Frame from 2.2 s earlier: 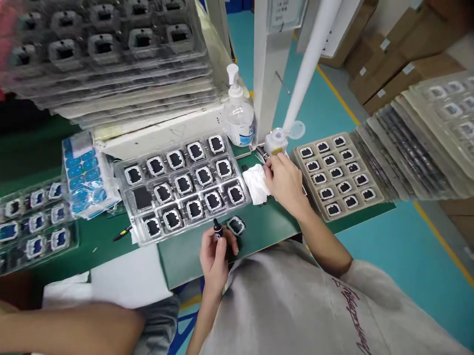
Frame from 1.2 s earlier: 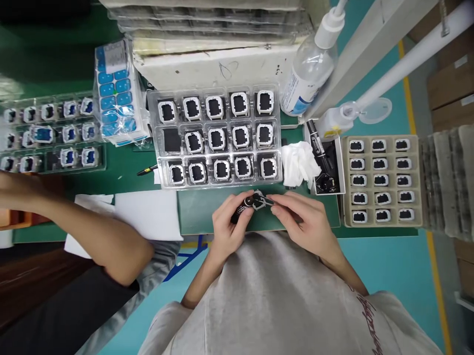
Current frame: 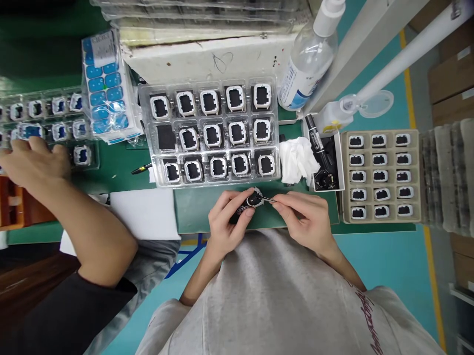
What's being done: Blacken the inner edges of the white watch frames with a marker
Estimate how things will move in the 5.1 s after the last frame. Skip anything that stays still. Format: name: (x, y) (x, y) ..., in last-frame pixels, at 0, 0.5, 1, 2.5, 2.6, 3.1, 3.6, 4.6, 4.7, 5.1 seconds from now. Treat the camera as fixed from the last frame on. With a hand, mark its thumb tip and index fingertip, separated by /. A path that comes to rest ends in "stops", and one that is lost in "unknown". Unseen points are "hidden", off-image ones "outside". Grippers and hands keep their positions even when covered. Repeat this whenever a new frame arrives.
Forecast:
left hand: (251, 207)/(255, 190) (251, 203)/(253, 191) (251, 203)/(253, 191) (251, 202)/(250, 196) (250, 202)/(249, 195) (251, 201)/(248, 196) (252, 203)/(249, 198) (250, 203)/(250, 193) stops

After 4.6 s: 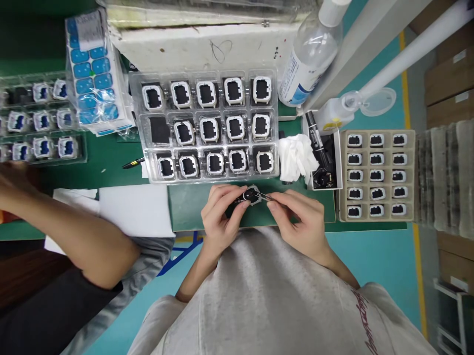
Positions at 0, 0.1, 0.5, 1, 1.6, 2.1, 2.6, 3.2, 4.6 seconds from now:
metal tweezers: (273, 200) (273, 200) (274, 201) (272, 201) (272, 203) (270, 202) (270, 202) (269, 203) (303, 137)
right hand: (269, 201)/(262, 202) (269, 201)/(262, 202) (271, 200)/(267, 208) (267, 202)/(263, 200) (269, 202)/(266, 208) (269, 203)/(263, 205) (268, 204)/(261, 204) (267, 204)/(260, 205) (306, 145)/(302, 141)

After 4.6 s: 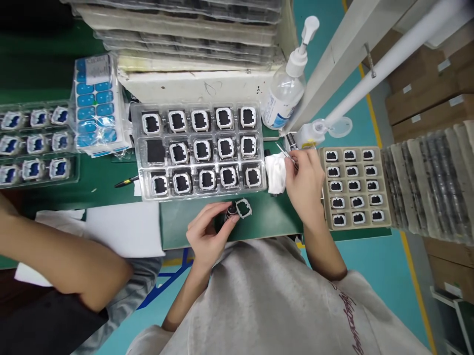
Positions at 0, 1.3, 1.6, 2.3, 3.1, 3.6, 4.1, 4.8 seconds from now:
black marker pen: (229, 212) (295, 220) (284, 232) (272, 225) (272, 227) (272, 228) stops
metal tweezers: (286, 154) (284, 163) stops
left hand: (236, 214)/(231, 207) (257, 222)/(248, 210) (249, 213)/(240, 200) (244, 214)/(242, 206) stops
right hand: (288, 160)/(285, 157) (286, 222)/(290, 204) (258, 220)/(267, 215) (247, 212)/(252, 218) (247, 212)/(251, 217) (247, 213)/(251, 218) (246, 212)/(251, 220) (246, 210)/(249, 221)

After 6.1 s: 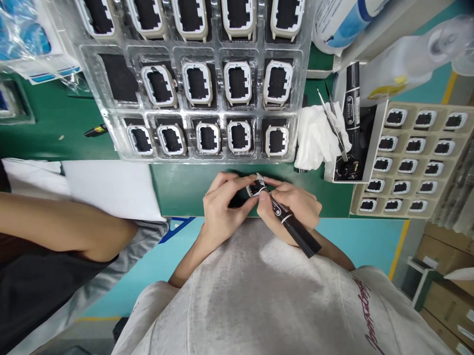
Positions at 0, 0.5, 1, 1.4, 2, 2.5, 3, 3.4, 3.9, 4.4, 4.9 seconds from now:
black marker pen: (290, 222) (289, 221) (291, 220) (297, 221) (302, 222) (302, 223) (304, 222) (308, 226) (303, 223) (303, 212) (304, 233)
left hand: (258, 190)/(257, 179) (257, 190)/(256, 179) (258, 191)/(256, 179) (260, 192)/(253, 176) (263, 198)/(252, 179) (263, 198)/(252, 181) (267, 200)/(252, 177) (265, 198)/(252, 181) (264, 200)/(255, 178) (268, 202)/(256, 173) (266, 206)/(255, 167)
right hand: (260, 190)/(263, 207) (260, 189)/(265, 207) (260, 189)/(263, 206) (263, 194)/(269, 209) (267, 203)/(276, 207) (258, 210)/(278, 206) (264, 206)/(278, 205) (269, 213)/(287, 210) (271, 207)/(281, 205) (268, 200)/(281, 197) (272, 218)/(285, 218)

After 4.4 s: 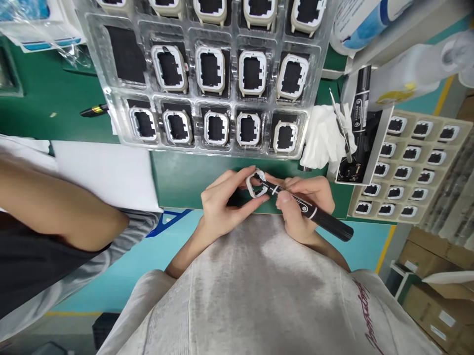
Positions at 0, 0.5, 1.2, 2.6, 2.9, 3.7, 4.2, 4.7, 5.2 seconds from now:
black marker pen: (309, 209) (310, 229) (310, 230) (311, 218) (318, 217) (325, 214) (319, 206) stops
white watch frame: (257, 183) (258, 183) (260, 183) (256, 184) (255, 184) (253, 179) (133, 56) (126, 54) (126, 54)
left hand: (271, 198)/(263, 168) (269, 203)/(262, 162) (270, 204)/(265, 163) (268, 195)/(259, 172) (267, 194)/(258, 168) (262, 193)/(250, 162) (143, 67)/(125, 30) (161, 107)/(171, 115) (260, 249)/(250, 252)
right hand: (274, 195)/(287, 194) (278, 214)/(291, 214) (277, 214)/(289, 215) (279, 203)/(288, 202) (288, 200)/(299, 198) (300, 193)/(307, 195) (294, 188)/(301, 190) (294, 187)/(299, 188) (295, 184)/(301, 188)

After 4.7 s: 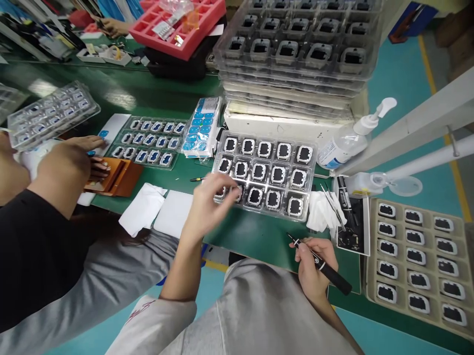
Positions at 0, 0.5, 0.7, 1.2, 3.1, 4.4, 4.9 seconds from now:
black marker pen: (321, 263) (322, 263) (323, 263) (323, 265) (323, 268) (308, 267) (308, 267)
white watch frame: (258, 172) (258, 172) (258, 172) (258, 172) (278, 232) (279, 235) (279, 235)
left hand: (236, 187)/(236, 189) (270, 293)/(261, 306) (267, 294)/(257, 306) (270, 297)/(265, 304) (288, 246)/(280, 220) (278, 243)/(283, 229) (279, 243)/(283, 229)
right hand: (300, 243)/(305, 246) (301, 241)/(307, 246) (302, 240)/(307, 246) (303, 244)/(309, 239) (293, 250)/(305, 247) (287, 243)/(289, 244) (287, 242)/(289, 245)

